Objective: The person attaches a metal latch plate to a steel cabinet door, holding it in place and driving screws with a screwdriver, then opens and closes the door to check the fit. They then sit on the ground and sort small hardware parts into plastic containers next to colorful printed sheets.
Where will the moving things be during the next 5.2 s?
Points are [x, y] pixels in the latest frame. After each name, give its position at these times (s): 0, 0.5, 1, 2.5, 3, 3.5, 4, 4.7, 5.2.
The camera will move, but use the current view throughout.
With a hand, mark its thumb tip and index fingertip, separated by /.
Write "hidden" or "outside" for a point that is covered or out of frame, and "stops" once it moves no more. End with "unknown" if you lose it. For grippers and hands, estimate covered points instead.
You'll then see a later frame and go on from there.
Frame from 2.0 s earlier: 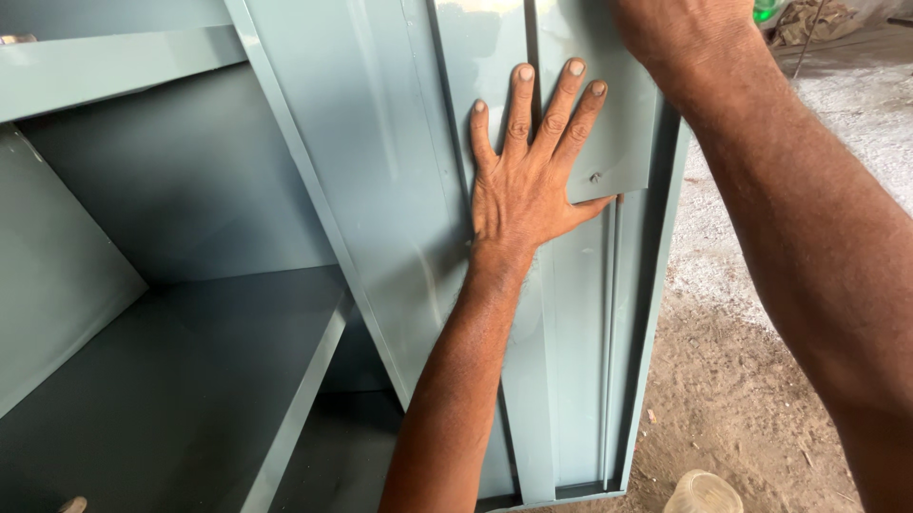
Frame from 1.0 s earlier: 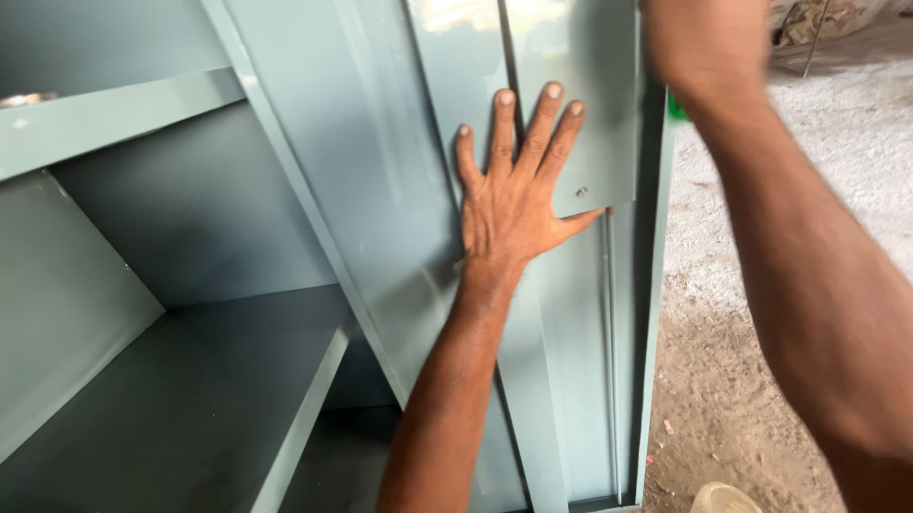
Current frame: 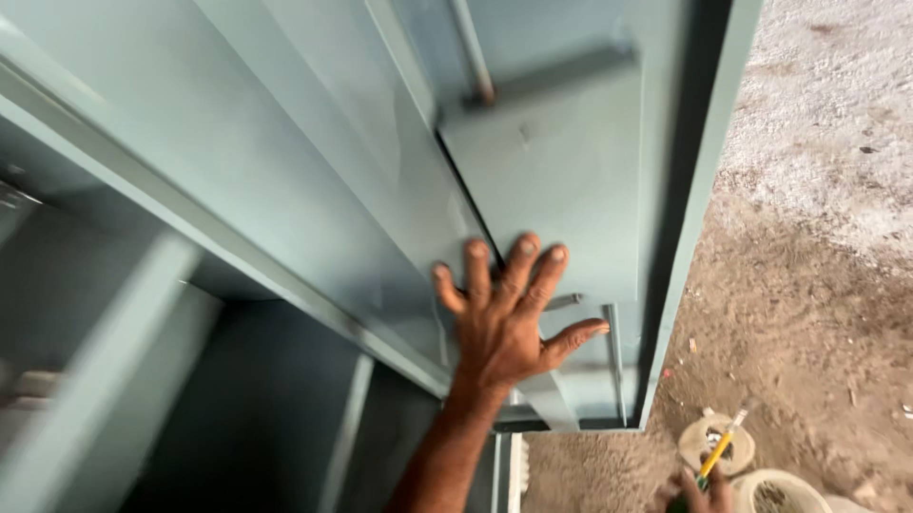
yellow and green screwdriver: [715, 455] [697, 491] [615, 463] [594, 460] [606, 451] [617, 438] [603, 425] [594, 444] [593, 450]
left hand: [605, 328]/[557, 246] [558, 363]/[551, 321] [585, 364]/[588, 335] [588, 341]/[593, 329] [590, 349]/[607, 345] [605, 375]/[616, 375] [588, 325]/[595, 323] [588, 391]/[612, 391] [595, 406]/[607, 404]
right hand: [680, 452]/[697, 427] outside outside/[639, 483] outside/[597, 474] [626, 493]/[616, 477] outside/[628, 492] [607, 508]/[613, 480] [602, 482]/[578, 457] outside/[598, 484]

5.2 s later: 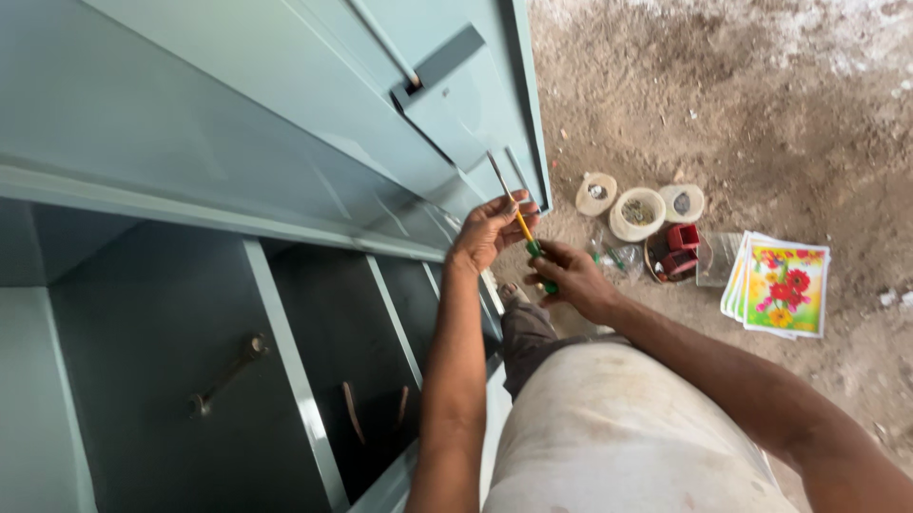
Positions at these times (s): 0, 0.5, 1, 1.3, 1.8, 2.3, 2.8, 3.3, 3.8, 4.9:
yellow and green screwdriver: [524, 227] [529, 221] [525, 222] [539, 218] [554, 213] [566, 217] [539, 158] [533, 155] [532, 154] [524, 161]
left hand: [515, 203]/[521, 198] [521, 206]/[526, 203] [502, 188]/[509, 175] [488, 152]/[499, 148] [497, 139]/[493, 140] [491, 137]/[498, 138] [461, 107]/[461, 87] [466, 107]/[460, 90] [464, 102]/[460, 88] [498, 130]/[506, 123]
right hand: [538, 261]/[533, 243] [547, 251]/[539, 246] [547, 254]/[543, 250] [558, 254]/[557, 250] [581, 245]/[571, 238] [583, 257]/[586, 233] [564, 208]/[570, 176] [562, 203]/[564, 177] [562, 202]/[560, 175] [555, 215]/[556, 187]

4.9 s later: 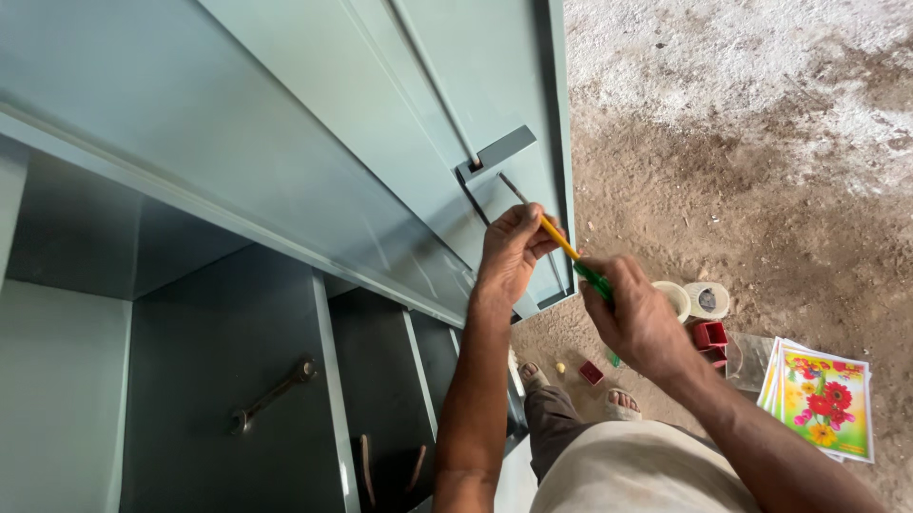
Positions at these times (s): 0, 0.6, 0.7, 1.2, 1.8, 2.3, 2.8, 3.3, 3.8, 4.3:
yellow and green screwdriver: [559, 239] [550, 241] [553, 239] [546, 238] [548, 235] [553, 238] [580, 255] [559, 281] [554, 287] [551, 290]
grey steel cabinet door: [382, 151] [382, 151] [382, 151] [382, 151] [382, 151] [382, 151] [382, 151] [382, 151] [415, 156] [409, 162]
left hand: [538, 212]/[545, 207] [532, 214]/[540, 207] [531, 212]/[539, 206] [526, 215]/[533, 206] [528, 211]/[534, 205] [500, 204]/[507, 193] [504, 227]/[504, 221] [532, 240]/[530, 229] stops
right hand: [585, 287]/[587, 263] [578, 287]/[578, 265] [570, 294]/[577, 262] [572, 281]/[564, 264] [572, 285]/[570, 258] [569, 281]/[584, 254] [601, 291]/[599, 276] [579, 313]/[577, 298] [570, 316]/[563, 304] [555, 317]/[558, 307]

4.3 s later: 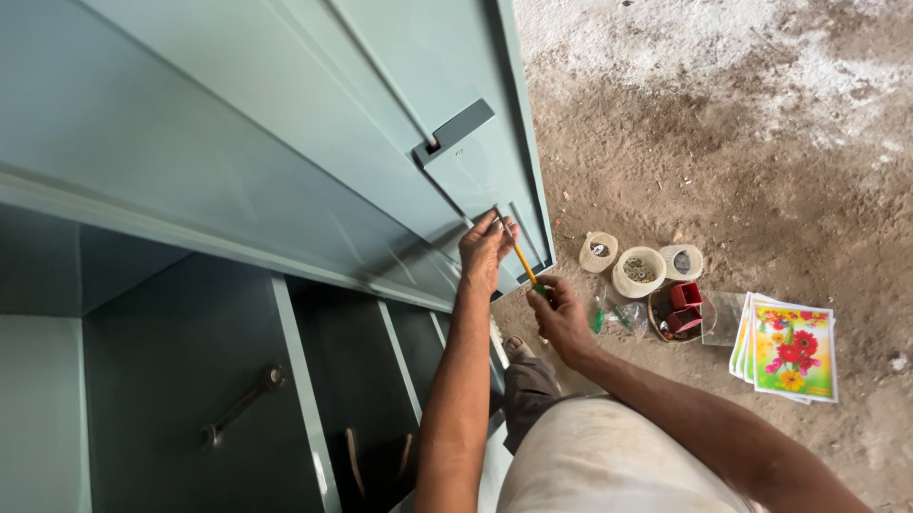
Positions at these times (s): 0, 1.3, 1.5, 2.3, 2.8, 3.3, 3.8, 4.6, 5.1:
grey steel cabinet door: [359, 145] [381, 155] [383, 155] [388, 161] [372, 161] stops
left hand: [502, 222]/[503, 208] [501, 202]/[510, 198] [503, 200]/[511, 197] [516, 226]/[525, 221] [524, 232]/[532, 226] [530, 243]/[537, 238] [533, 241]/[534, 239] [506, 209]/[506, 199] [503, 206]/[506, 198]
right hand: [530, 293]/[533, 282] [541, 295]/[542, 281] [538, 295]/[541, 281] [546, 275]/[533, 278] [543, 286]/[534, 276] [538, 293]/[541, 283] [544, 297]/[556, 279] [549, 293]/[551, 277] [536, 292]/[530, 279]

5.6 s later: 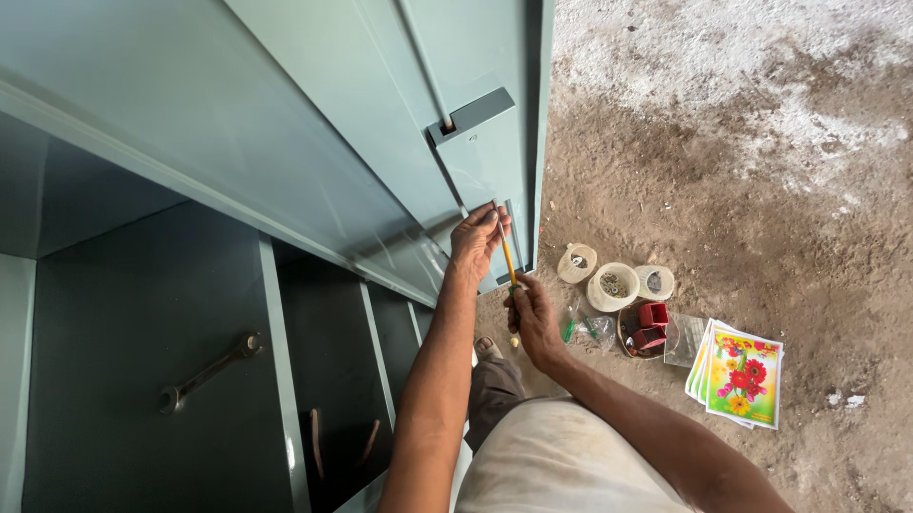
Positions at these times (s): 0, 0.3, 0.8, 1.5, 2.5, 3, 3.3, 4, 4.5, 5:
yellow and green screwdriver: [508, 262] [512, 260] [512, 263] [521, 254] [526, 257] [524, 252] [521, 256] stops
grey steel cabinet door: [379, 131] [379, 131] [379, 131] [379, 131] [394, 148] [395, 142] [392, 137] [382, 124] [377, 117] [373, 115]
left hand: [498, 207]/[500, 197] [500, 208]/[502, 196] [511, 227]/[520, 229] [510, 220]/[515, 210] [510, 208]/[511, 194] [507, 209]/[509, 196] [505, 209]/[508, 196] stops
right hand: [516, 288]/[510, 274] [511, 290]/[515, 273] [519, 288]/[518, 277] [528, 292]/[534, 273] [544, 275]/[537, 274] [532, 288]/[535, 271] [527, 292]/[526, 272] stops

